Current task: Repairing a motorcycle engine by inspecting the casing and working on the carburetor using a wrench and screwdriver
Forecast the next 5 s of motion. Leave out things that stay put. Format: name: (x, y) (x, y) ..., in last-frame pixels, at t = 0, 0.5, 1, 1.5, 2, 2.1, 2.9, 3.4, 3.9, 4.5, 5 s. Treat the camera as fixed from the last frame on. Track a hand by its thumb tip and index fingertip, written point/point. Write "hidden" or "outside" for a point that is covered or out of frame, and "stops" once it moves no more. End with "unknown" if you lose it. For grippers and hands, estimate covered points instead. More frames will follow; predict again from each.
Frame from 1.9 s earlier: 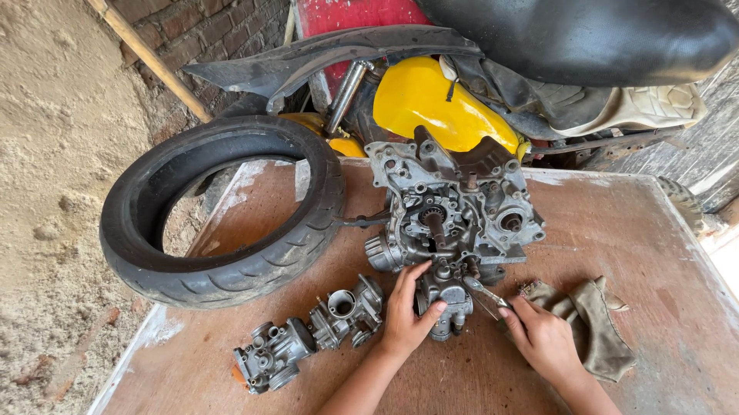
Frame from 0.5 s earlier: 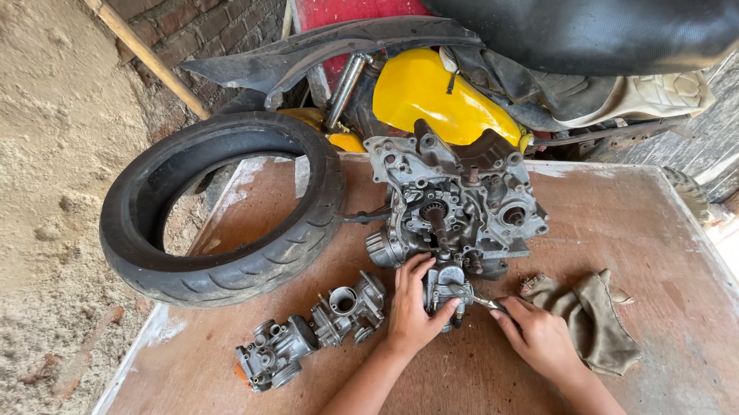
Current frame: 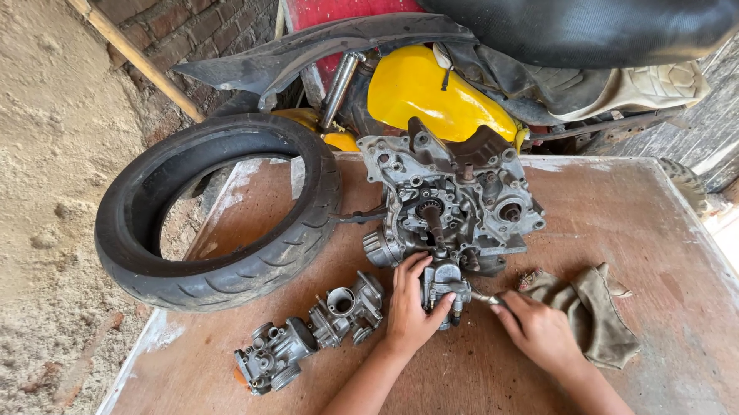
small brush with metal ferrule: (487, 300) (499, 283) (499, 282) (501, 279) (493, 284) (491, 286) (495, 284) (495, 285) (493, 284) (482, 298) (477, 295)
right hand: (499, 307)/(504, 302) (514, 294)/(522, 295) (514, 298)/(524, 298) (513, 297)/(522, 293) (506, 303)/(515, 298) (503, 304)/(512, 296) (506, 301)/(515, 294) (506, 300)/(513, 297) (506, 303)/(515, 297) (494, 311)/(503, 309) (494, 311)/(500, 306)

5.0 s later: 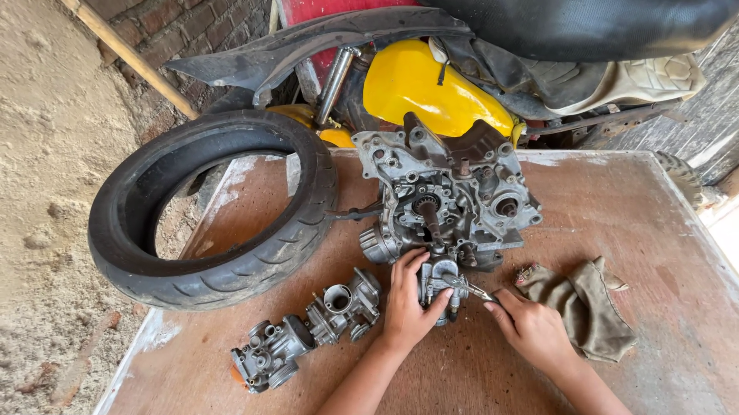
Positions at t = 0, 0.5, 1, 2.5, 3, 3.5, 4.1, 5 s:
small brush with metal ferrule: (476, 292) (480, 291) (482, 288) (480, 290) (482, 287) (486, 284) stops

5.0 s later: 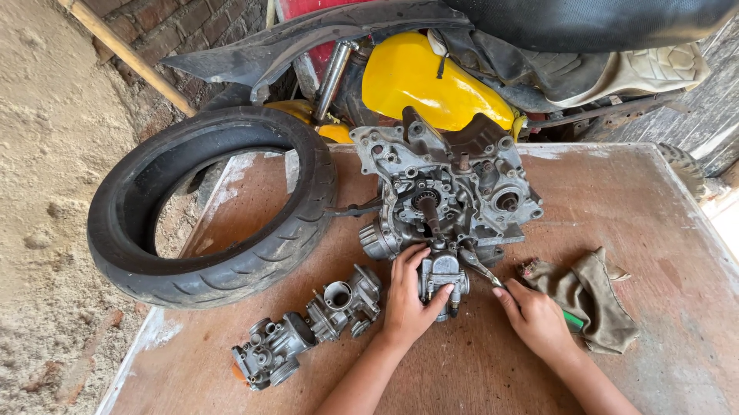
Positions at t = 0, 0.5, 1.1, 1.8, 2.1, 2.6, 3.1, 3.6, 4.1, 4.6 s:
small brush with metal ferrule: (488, 276) (489, 276) (481, 286) (490, 273) (488, 276) (487, 275) (485, 280) (479, 286) stops

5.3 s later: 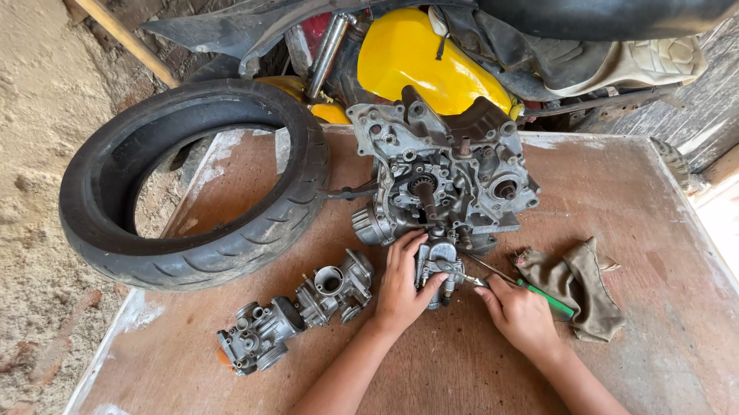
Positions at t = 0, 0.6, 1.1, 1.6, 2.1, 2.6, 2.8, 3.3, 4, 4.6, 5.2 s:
small brush with metal ferrule: (471, 279) (479, 272) (480, 270) (484, 265) (484, 264) (485, 263) (476, 269) (477, 269) (480, 267) stops
right hand: (483, 291)/(496, 289) (487, 288)/(495, 292) (488, 285)/(499, 289) (494, 280)/(503, 290) (491, 282)/(501, 285) (492, 281)/(503, 285) (484, 287)/(496, 293) stops

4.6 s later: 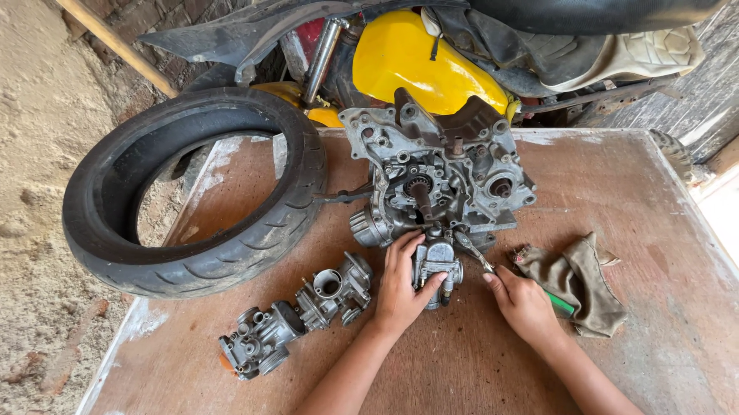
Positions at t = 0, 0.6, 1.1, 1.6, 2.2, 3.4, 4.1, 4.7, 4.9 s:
silver metal carburetor: (436, 271) (437, 270) (436, 271) (438, 271) (436, 270) (435, 261) (451, 267) (445, 264) (440, 267)
small brush with metal ferrule: (482, 262) (480, 263) (479, 265) (475, 271) (470, 275) (482, 263) (481, 273) (485, 265) (480, 274)
left hand: (447, 272)/(422, 235) (446, 271)/(421, 234) (446, 272)/(421, 234) (448, 273)/(423, 235) (450, 270)/(421, 238) (450, 281)/(415, 238) (445, 283)/(445, 258) (462, 299)/(426, 241) (453, 291)/(417, 238)

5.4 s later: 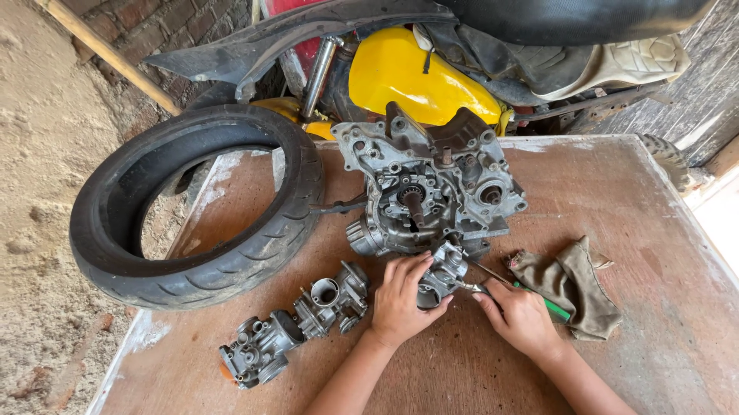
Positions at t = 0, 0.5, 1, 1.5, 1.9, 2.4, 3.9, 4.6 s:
small brush with metal ferrule: (470, 287) (474, 288) (483, 284) (475, 285) (499, 266) (499, 266) (484, 274) (476, 283)
right hand: (480, 297)/(490, 296) (482, 297)/(491, 295) (492, 291)/(499, 294) (487, 293)/(500, 288) (512, 277)/(517, 274) (512, 281)/(512, 273) (498, 285)/(500, 278) (486, 293)/(500, 297)

